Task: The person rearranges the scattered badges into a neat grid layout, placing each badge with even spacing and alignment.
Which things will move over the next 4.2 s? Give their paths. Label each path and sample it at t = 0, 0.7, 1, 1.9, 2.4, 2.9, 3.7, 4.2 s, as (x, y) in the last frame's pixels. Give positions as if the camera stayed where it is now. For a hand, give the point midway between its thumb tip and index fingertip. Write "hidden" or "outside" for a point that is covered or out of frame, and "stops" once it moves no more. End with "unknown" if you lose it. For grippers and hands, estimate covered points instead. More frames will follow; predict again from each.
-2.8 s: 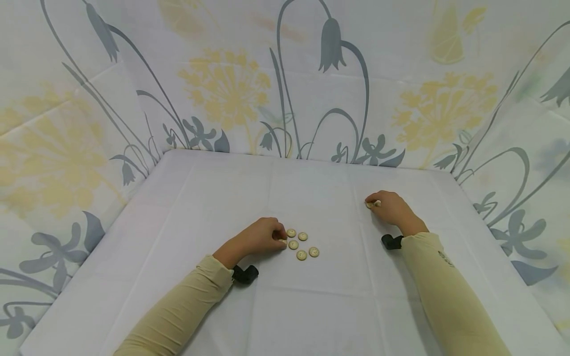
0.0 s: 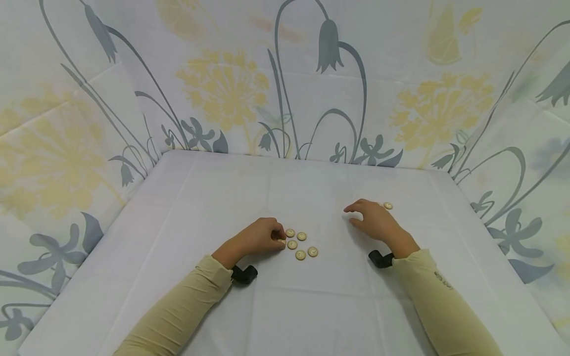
right hand: (350, 215) (340, 227) (336, 231) (323, 241) (320, 244) (315, 249) stops

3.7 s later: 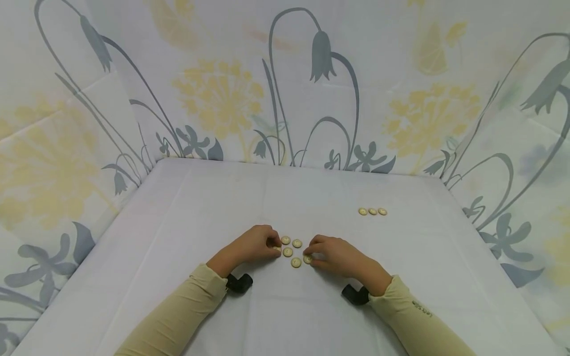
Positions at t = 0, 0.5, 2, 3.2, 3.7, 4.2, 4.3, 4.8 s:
round cream badge: (307, 259) (309, 257) (333, 236) (344, 226) (350, 222) (355, 219) (356, 218) (361, 216)
right hand: (310, 259) (312, 258) (332, 236) (344, 226) (351, 222) (355, 218) (356, 217) (361, 215)

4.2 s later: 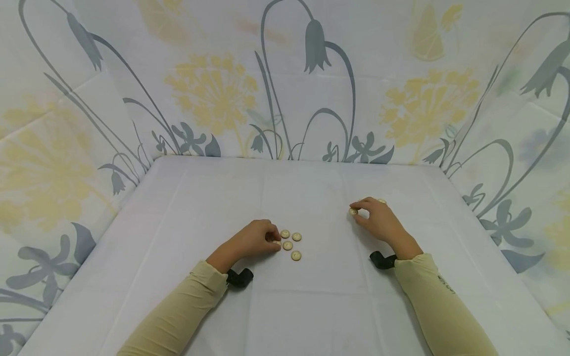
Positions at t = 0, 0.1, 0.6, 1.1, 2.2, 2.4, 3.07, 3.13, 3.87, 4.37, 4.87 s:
round cream badge: (354, 212) (355, 211) (360, 209) (364, 207) stops

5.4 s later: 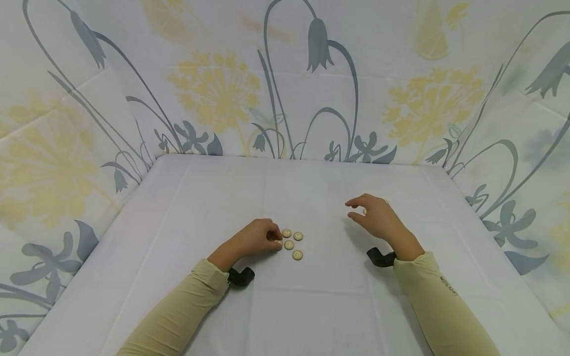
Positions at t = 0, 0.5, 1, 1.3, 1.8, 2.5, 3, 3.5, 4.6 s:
right hand: (349, 209) (338, 217) (330, 222) (324, 226) (315, 233) (307, 241) (303, 247) (299, 252) (301, 259)

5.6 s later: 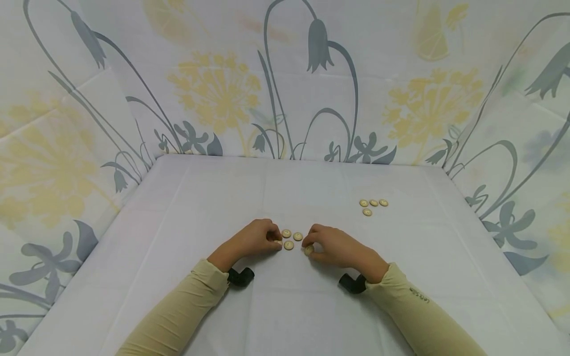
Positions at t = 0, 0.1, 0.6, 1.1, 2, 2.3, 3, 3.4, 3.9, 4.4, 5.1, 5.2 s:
round cream badge: (308, 250) (309, 248) (319, 236) (328, 227) (338, 219) (342, 216) (352, 212) (357, 209) (363, 206) (369, 206) (374, 206) (375, 207)
right hand: (309, 251) (310, 249) (319, 237) (327, 228) (338, 220) (341, 217) (351, 212) (357, 209) (363, 207) (368, 206) (375, 206) (376, 206)

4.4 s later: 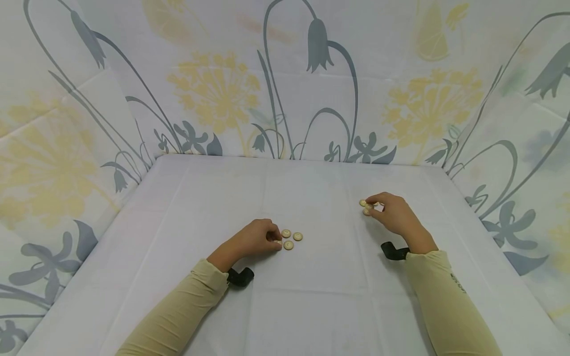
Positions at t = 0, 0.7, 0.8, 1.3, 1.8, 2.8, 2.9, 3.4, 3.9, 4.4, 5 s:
right hand: (368, 206) (375, 206) (375, 206) (377, 207) (377, 208) (377, 210) (377, 210) (376, 207) (368, 206) (353, 208) (337, 215)

